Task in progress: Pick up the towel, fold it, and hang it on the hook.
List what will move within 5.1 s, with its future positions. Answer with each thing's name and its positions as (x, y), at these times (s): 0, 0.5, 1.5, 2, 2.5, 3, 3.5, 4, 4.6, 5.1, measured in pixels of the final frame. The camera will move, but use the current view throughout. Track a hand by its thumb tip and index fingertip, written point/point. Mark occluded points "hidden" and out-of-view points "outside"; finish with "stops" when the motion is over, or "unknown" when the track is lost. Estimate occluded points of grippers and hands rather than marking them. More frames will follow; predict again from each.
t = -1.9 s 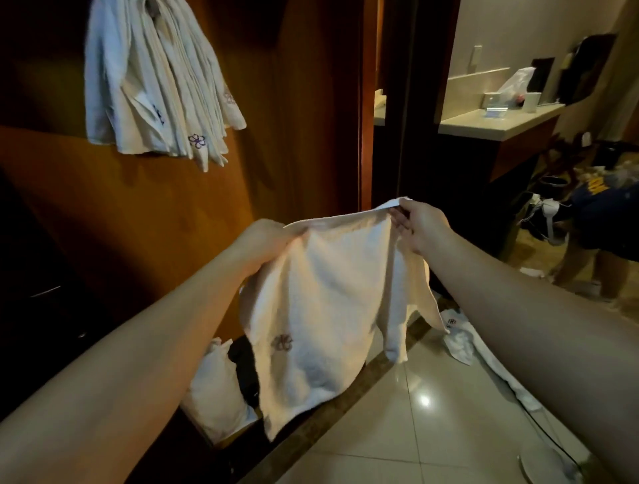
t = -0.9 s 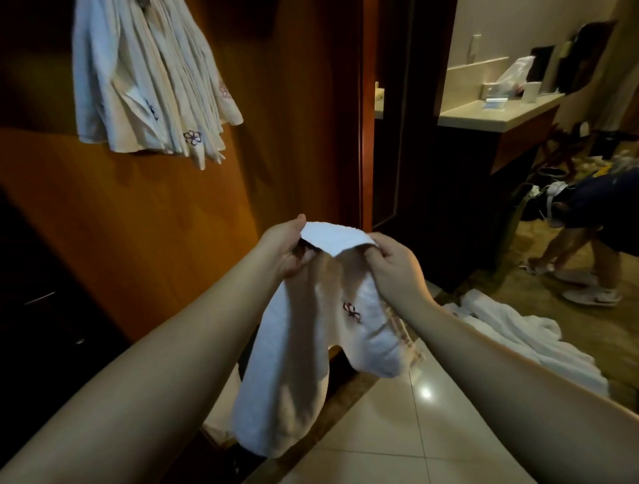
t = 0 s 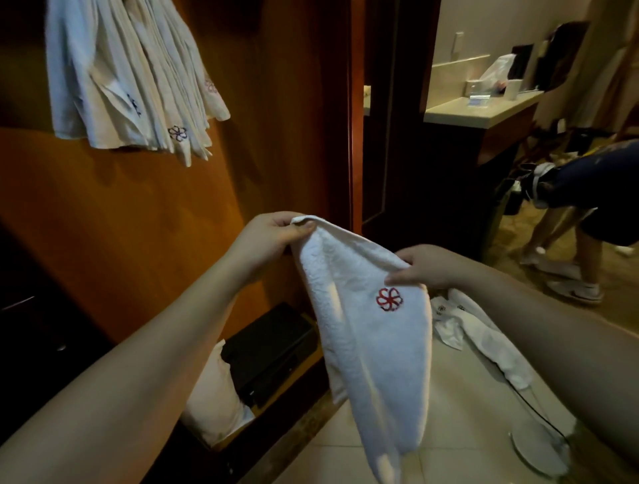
white hand towel with red flower: (371, 334) (323, 325) (348, 353) (358, 390) (356, 378) (340, 388) (344, 368) (360, 331) (350, 365) (341, 323)
left hand: (312, 222)/(321, 224) (252, 222)/(258, 225) (312, 286)/(327, 285) (341, 314)/(361, 308) (354, 334)/(366, 304) (329, 332)/(345, 325) (290, 315)/(306, 305) (296, 270)/(308, 260) (310, 279)/(323, 273) (293, 264)/(305, 256)
right hand: (381, 280)/(389, 278) (411, 279)/(430, 281) (365, 322)/(351, 300) (352, 313)/(355, 311) (346, 305)/(348, 298) (388, 350)/(404, 356) (397, 299)/(399, 281) (427, 247)/(421, 239) (388, 304)/(376, 299) (394, 250)/(385, 241)

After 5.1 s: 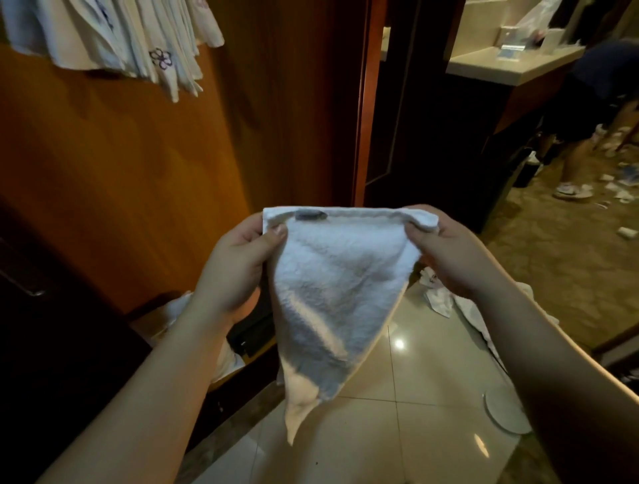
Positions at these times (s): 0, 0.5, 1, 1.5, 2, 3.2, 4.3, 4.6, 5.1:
white hand towel with red flower: (334, 294) (330, 283) (330, 281) (357, 270) (362, 283) (353, 292) (348, 319) (351, 323) (338, 330)
left hand: (285, 226)/(300, 217) (281, 177)/(304, 165) (269, 180)/(288, 169) (273, 178)/(294, 171) (280, 175)/(300, 168) (303, 184)/(332, 176) (305, 257)/(316, 253) (342, 273)/(349, 262) (343, 272)/(358, 279)
right hand: (402, 218)/(393, 206) (382, 239)/(376, 220) (390, 218)/(374, 211) (408, 204)/(397, 181) (471, 170)/(409, 190) (451, 205)/(440, 240) (392, 263)/(374, 268) (358, 270)/(341, 260) (349, 266)/(327, 254)

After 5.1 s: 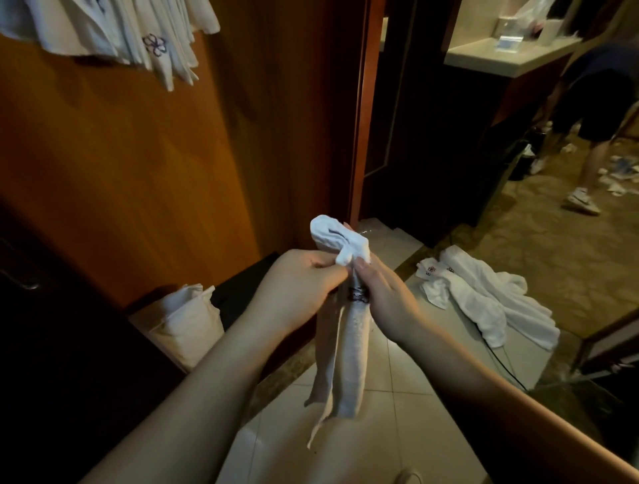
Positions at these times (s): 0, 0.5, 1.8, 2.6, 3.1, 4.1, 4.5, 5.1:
white hand towel with red flower: (342, 319) (339, 317) (330, 215) (349, 228) (344, 218) (355, 267) (362, 229) (355, 162)
left hand: (347, 262)/(362, 268) (337, 260)/(349, 252) (318, 85)/(312, 88) (311, 67)/(309, 72) (324, 58)/(329, 59) (297, 135)/(305, 163) (360, 226)/(333, 208) (321, 220)/(316, 203)
right hand: (353, 255)/(330, 244) (338, 255)/(328, 229) (340, 230)/(364, 199) (369, 201)/(382, 190) (343, 244)/(339, 238) (362, 238)/(341, 230) (375, 165)/(353, 173) (356, 101)/(377, 123)

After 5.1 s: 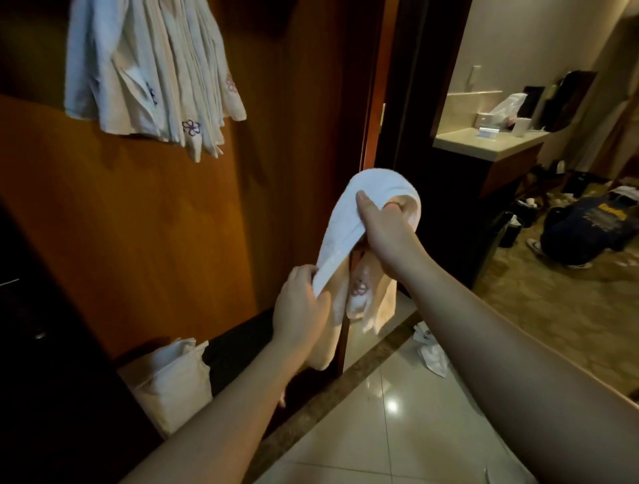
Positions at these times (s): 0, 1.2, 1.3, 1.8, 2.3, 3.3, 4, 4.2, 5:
white hand towel with red flower: (357, 234) (340, 242) (352, 249) (348, 266) (343, 263) (289, 180) (242, 49) (245, 21) outside
left hand: (326, 284)/(321, 268) (264, 281)/(258, 275) (287, 307)/(282, 301) (237, 315)/(240, 306) (232, 349)/(223, 325) (254, 294)/(250, 296) (189, 77)/(232, 76) (193, 53)/(203, 52) outside
right hand: (360, 188)/(377, 203) (415, 176)/(417, 189) (417, 181)/(415, 189) (417, 218)/(415, 221) (389, 225)/(385, 232) (295, 117)/(309, 129) (250, 18)/(250, 34) (265, 6)/(268, 18) outside

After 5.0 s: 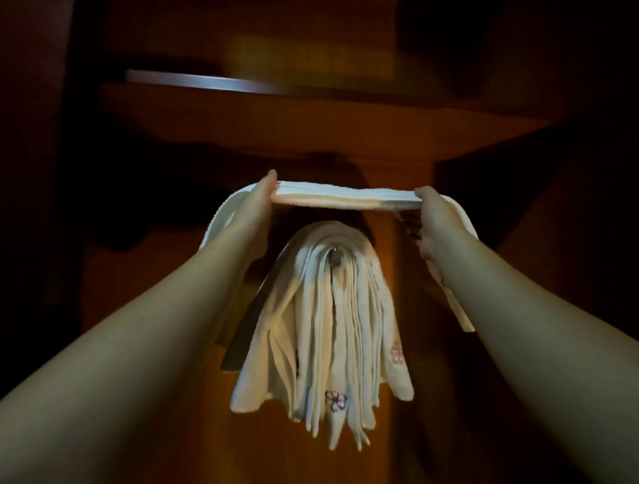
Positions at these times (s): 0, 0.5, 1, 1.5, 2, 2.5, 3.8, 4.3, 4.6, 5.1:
white hand towel with red flower: (341, 197) (336, 222) (331, 227) (330, 241) stops
left hand: (280, 171)/(296, 195) (277, 215)/(295, 233) (247, 287)/(257, 301) (238, 391)/(238, 399) outside unknown
right hand: (411, 190)/(404, 202) (395, 226)/(386, 238) (417, 295)/(400, 311) (418, 379)/(415, 394) outside unknown

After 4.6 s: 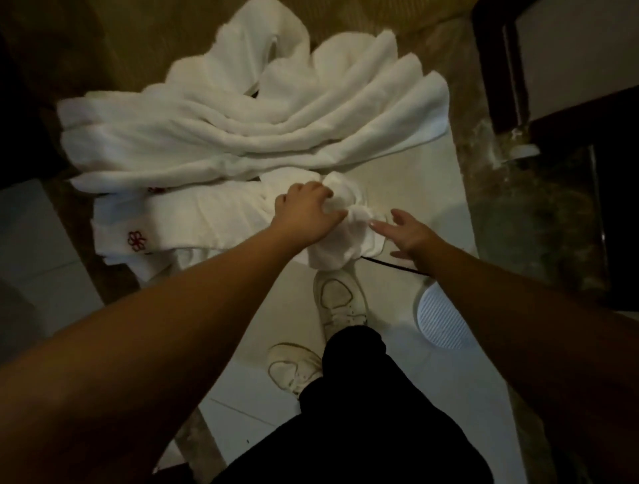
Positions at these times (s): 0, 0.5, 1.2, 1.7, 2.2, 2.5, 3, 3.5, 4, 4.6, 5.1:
white hand towel with red flower: (245, 215) (251, 224) (277, 240) hidden hidden hidden hidden hidden hidden hidden hidden
left hand: (345, 206)/(330, 193) (333, 236)/(332, 221) (349, 193)/(396, 172) unknown
right hand: (369, 221)/(390, 211) (376, 231)/(379, 231) (391, 221)/(407, 198) unknown

